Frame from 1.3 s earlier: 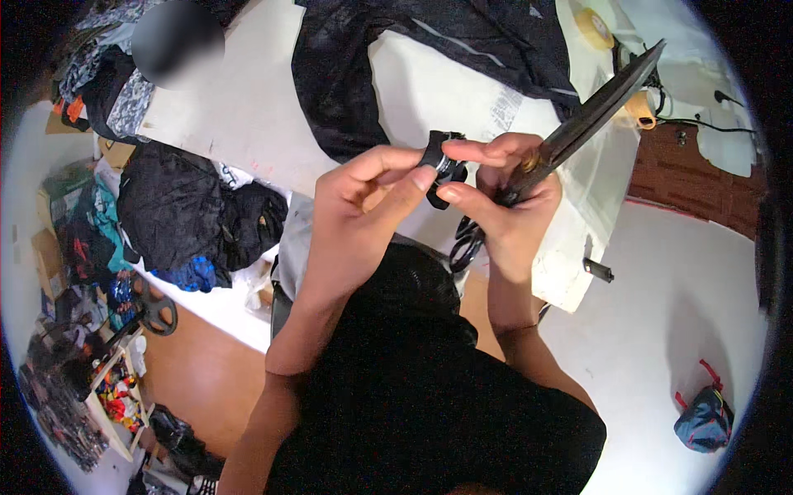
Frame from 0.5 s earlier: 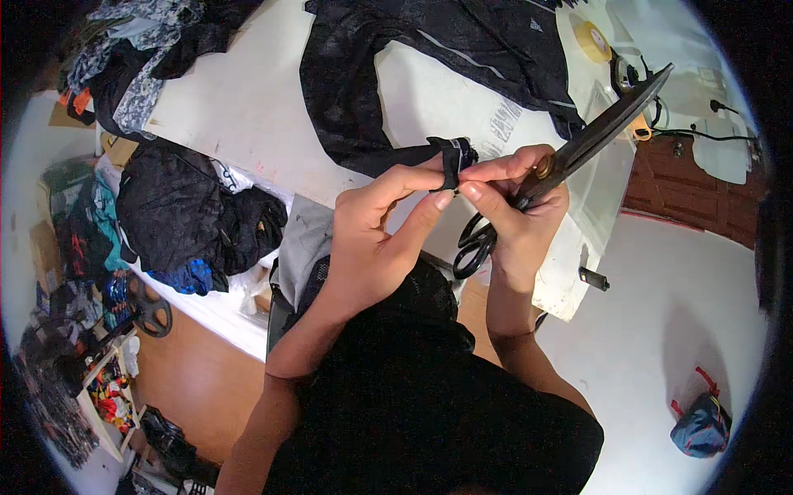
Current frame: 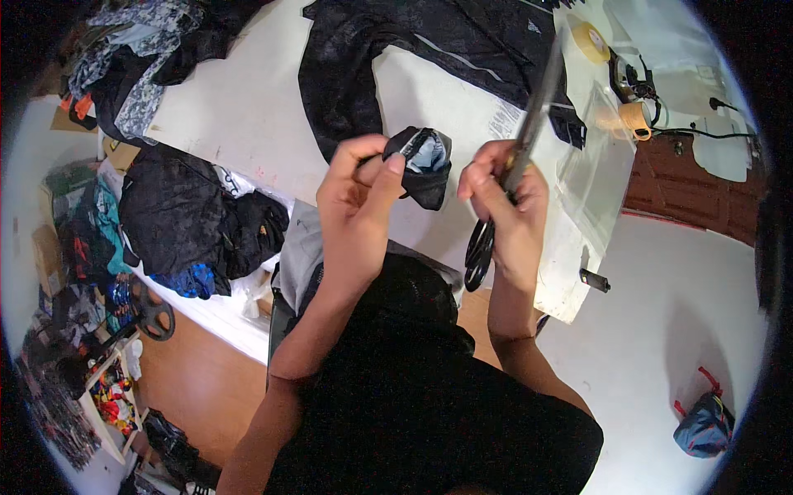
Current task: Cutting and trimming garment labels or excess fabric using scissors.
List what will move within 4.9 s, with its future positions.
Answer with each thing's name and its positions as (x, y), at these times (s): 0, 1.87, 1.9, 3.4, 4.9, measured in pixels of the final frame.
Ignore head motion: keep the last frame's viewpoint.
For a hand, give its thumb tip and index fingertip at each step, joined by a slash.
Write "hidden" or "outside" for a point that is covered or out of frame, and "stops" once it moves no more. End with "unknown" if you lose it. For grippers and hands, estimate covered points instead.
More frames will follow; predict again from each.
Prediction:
large black-handled tailor's scissors: (513, 167) (480, 200) (475, 209) (490, 238) (478, 239)
black long-sleeved jersey with grey stripes: (434, 31) outside outside outside outside
left hand: (399, 164)/(403, 152) (360, 122)/(301, 64) (356, 118)/(292, 59) (353, 128)/(266, 46) (355, 124)/(277, 37)
right hand: (467, 174)/(476, 162) (545, 287)/(472, 269) (540, 295)/(465, 273) (531, 308)/(493, 276) (532, 322)/(485, 283)

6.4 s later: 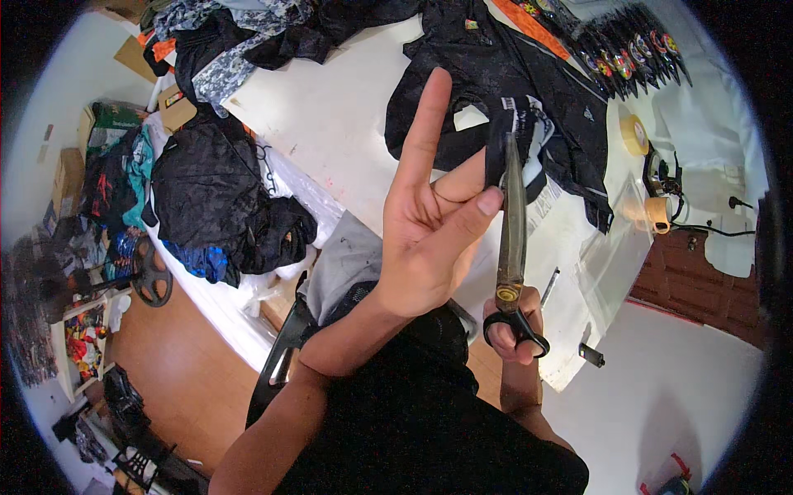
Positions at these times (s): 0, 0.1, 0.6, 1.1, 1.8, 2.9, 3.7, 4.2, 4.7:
large black-handled tailor's scissors: (508, 291) (513, 294) (553, 268) (707, 200) (672, 161) (540, 271) (516, 291) (522, 295) (532, 291)
black long-sleeved jersey with grey stripes: (496, 68) (497, 67) (498, 69) (525, 83) (529, 88) (513, 81) (519, 87) stops
left hand: (498, 199)/(423, 87) (494, 193)/(417, 86) (478, 198)/(418, 95) (501, 233)/(484, 143) (527, 229)/(535, 195) (512, 159)/(503, 121) (517, 167)/(512, 123) (521, 173)/(517, 128) (508, 169)/(503, 126)
right hand: (532, 367)/(513, 317) (531, 369)/(521, 314) (560, 362)/(525, 315) (561, 225)/(609, 238) (567, 215)/(586, 227) (558, 344)/(524, 325) (564, 354)/(501, 326) (559, 356)/(520, 341) (548, 366)/(532, 337)

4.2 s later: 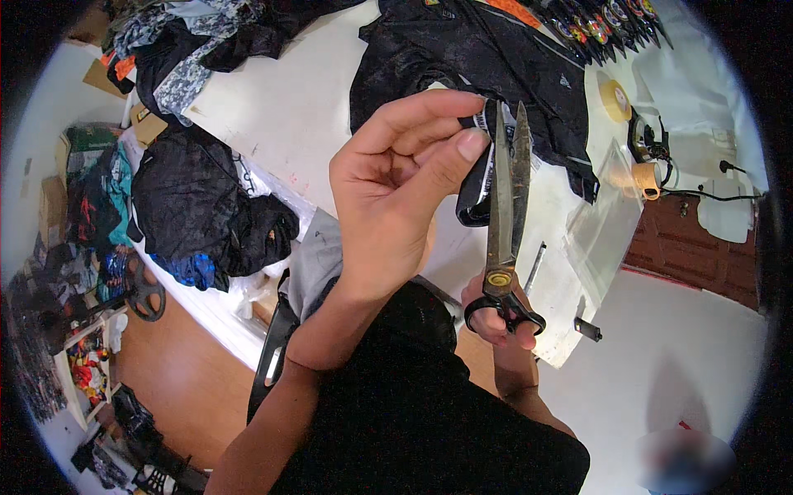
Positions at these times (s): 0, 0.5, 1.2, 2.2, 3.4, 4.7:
large black-handled tailor's scissors: (499, 277) (512, 272) (553, 234) (569, 248) (575, 179) (528, 104)
black long-sleeved jersey with grey stripes: (458, 52) (463, 52) (460, 51) (468, 57) (481, 43) (490, 45)
left hand: (470, 146)/(459, 96) (456, 143)/(444, 97) (469, 157)/(455, 94) (474, 156)/(454, 91) (456, 226)/(453, 215) (400, 21)/(409, 18)
right hand: (544, 342)/(503, 325) (534, 352)/(516, 321) (496, 288)/(537, 277) (548, 255)/(574, 284) (521, 196)/(525, 213) (493, 95)/(495, 91)

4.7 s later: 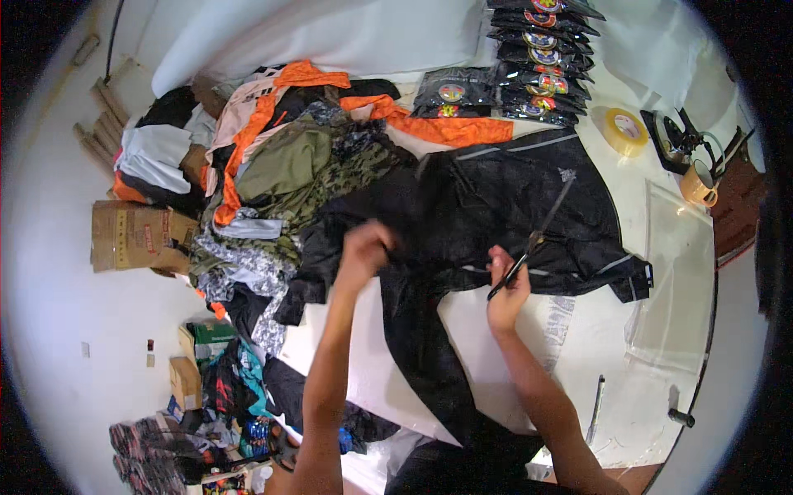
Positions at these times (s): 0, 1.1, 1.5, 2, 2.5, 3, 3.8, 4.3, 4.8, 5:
large black-handled tailor's scissors: (535, 241) (534, 224) (527, 229) (463, 244) (449, 264) (438, 259) (509, 262) (529, 256) (621, 295) (617, 322)
black long-sleeved jersey with grey stripes: (465, 217) (463, 276) (471, 280) (455, 281) (439, 304) (458, 305) (452, 346) (458, 339) (456, 347) (452, 346)
left hand: (380, 254)/(385, 246) (388, 373)/(388, 360) (460, 340)/(448, 328) (455, 313)/(448, 321) (455, 356)/(459, 345) (452, 364)/(451, 352) (441, 383)/(448, 378) (438, 384)/(422, 385) (430, 392)/(415, 382) (421, 394)/(403, 379)
right hand: (497, 259)/(500, 251) (503, 253)/(507, 248) (498, 267)/(496, 256) (469, 292)/(466, 289) (460, 328)/(465, 316) (460, 327)/(459, 312) (482, 379)/(512, 353) (472, 386)/(507, 355) (485, 382)/(528, 368) (475, 388)/(519, 384)

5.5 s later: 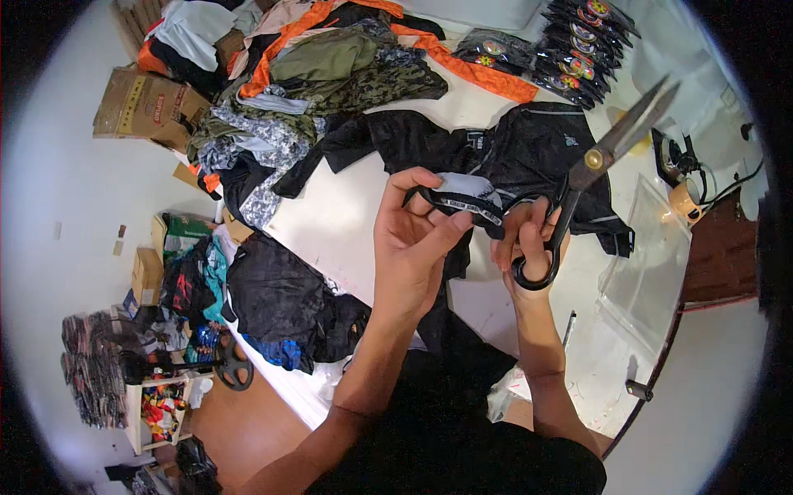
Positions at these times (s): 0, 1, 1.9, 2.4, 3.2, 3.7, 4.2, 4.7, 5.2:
large black-handled tailor's scissors: (593, 160) (606, 163) (616, 164) (643, 213) (607, 208) (596, 249) (613, 257) (616, 273) (645, 271)
black long-sleeved jersey with grey stripes: (473, 167) (488, 165) (489, 150) (453, 185) (402, 204) (350, 208) (339, 206) (350, 204) (342, 202)
left hand: (468, 218)/(436, 176) (494, 222)/(497, 197) (485, 196)/(471, 147) (482, 267)/(475, 205) (416, 279)/(405, 219) (382, 244)/(374, 180) (376, 269)/(402, 194) (397, 280)/(416, 204) (383, 278)/(404, 200)
right hand: (512, 228)/(534, 232) (510, 219)/(545, 226) (526, 215)/(553, 225) (503, 281)/(554, 296) (524, 306)/(555, 303) (547, 303)/(605, 273) (577, 302)/(635, 283) (580, 304)/(639, 298) (603, 295)/(653, 309)

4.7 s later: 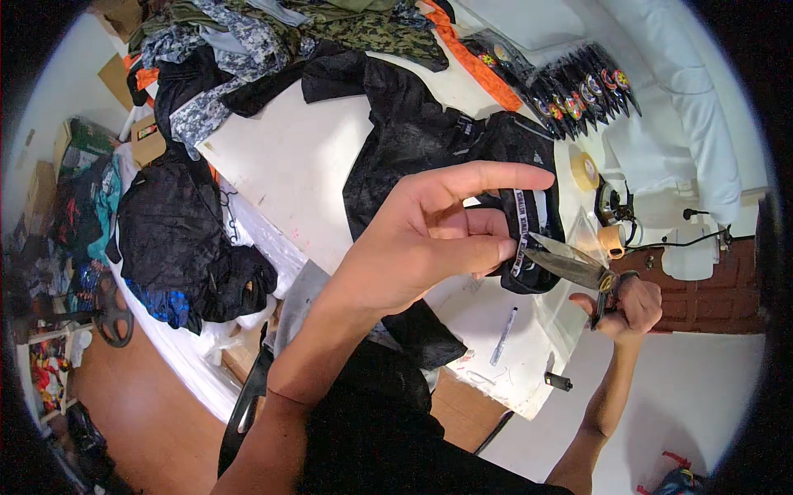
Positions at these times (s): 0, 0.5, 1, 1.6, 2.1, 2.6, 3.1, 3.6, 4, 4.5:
large black-handled tailor's scissors: (605, 282) (628, 286) (613, 287) (628, 167) (651, 178) (670, 216) (590, 250) (572, 242) (582, 292) (571, 297)
black long-sleeved jersey with grey stripes: (446, 142) (450, 137) (441, 140) (462, 159) (460, 177) (492, 168) (466, 146) (436, 126) (419, 111) (433, 113)
left hand: (510, 255)/(529, 178) (507, 249)/(526, 170) (510, 243)/(519, 149) (494, 250)/(492, 184) (507, 263)/(500, 197) (509, 249)/(500, 177) (505, 225)/(491, 151) (481, 206)/(459, 142) (481, 192)/(465, 126) (486, 207)/(467, 136)
right hand: (570, 300)/(618, 304) (592, 297)/(630, 313) (571, 312)/(614, 304) (505, 262)/(553, 264) (554, 234)/(584, 249) (597, 279)/(599, 280) (539, 331)/(566, 316) (518, 317)/(554, 306) (536, 330)/(578, 323) (529, 338)/(571, 320)

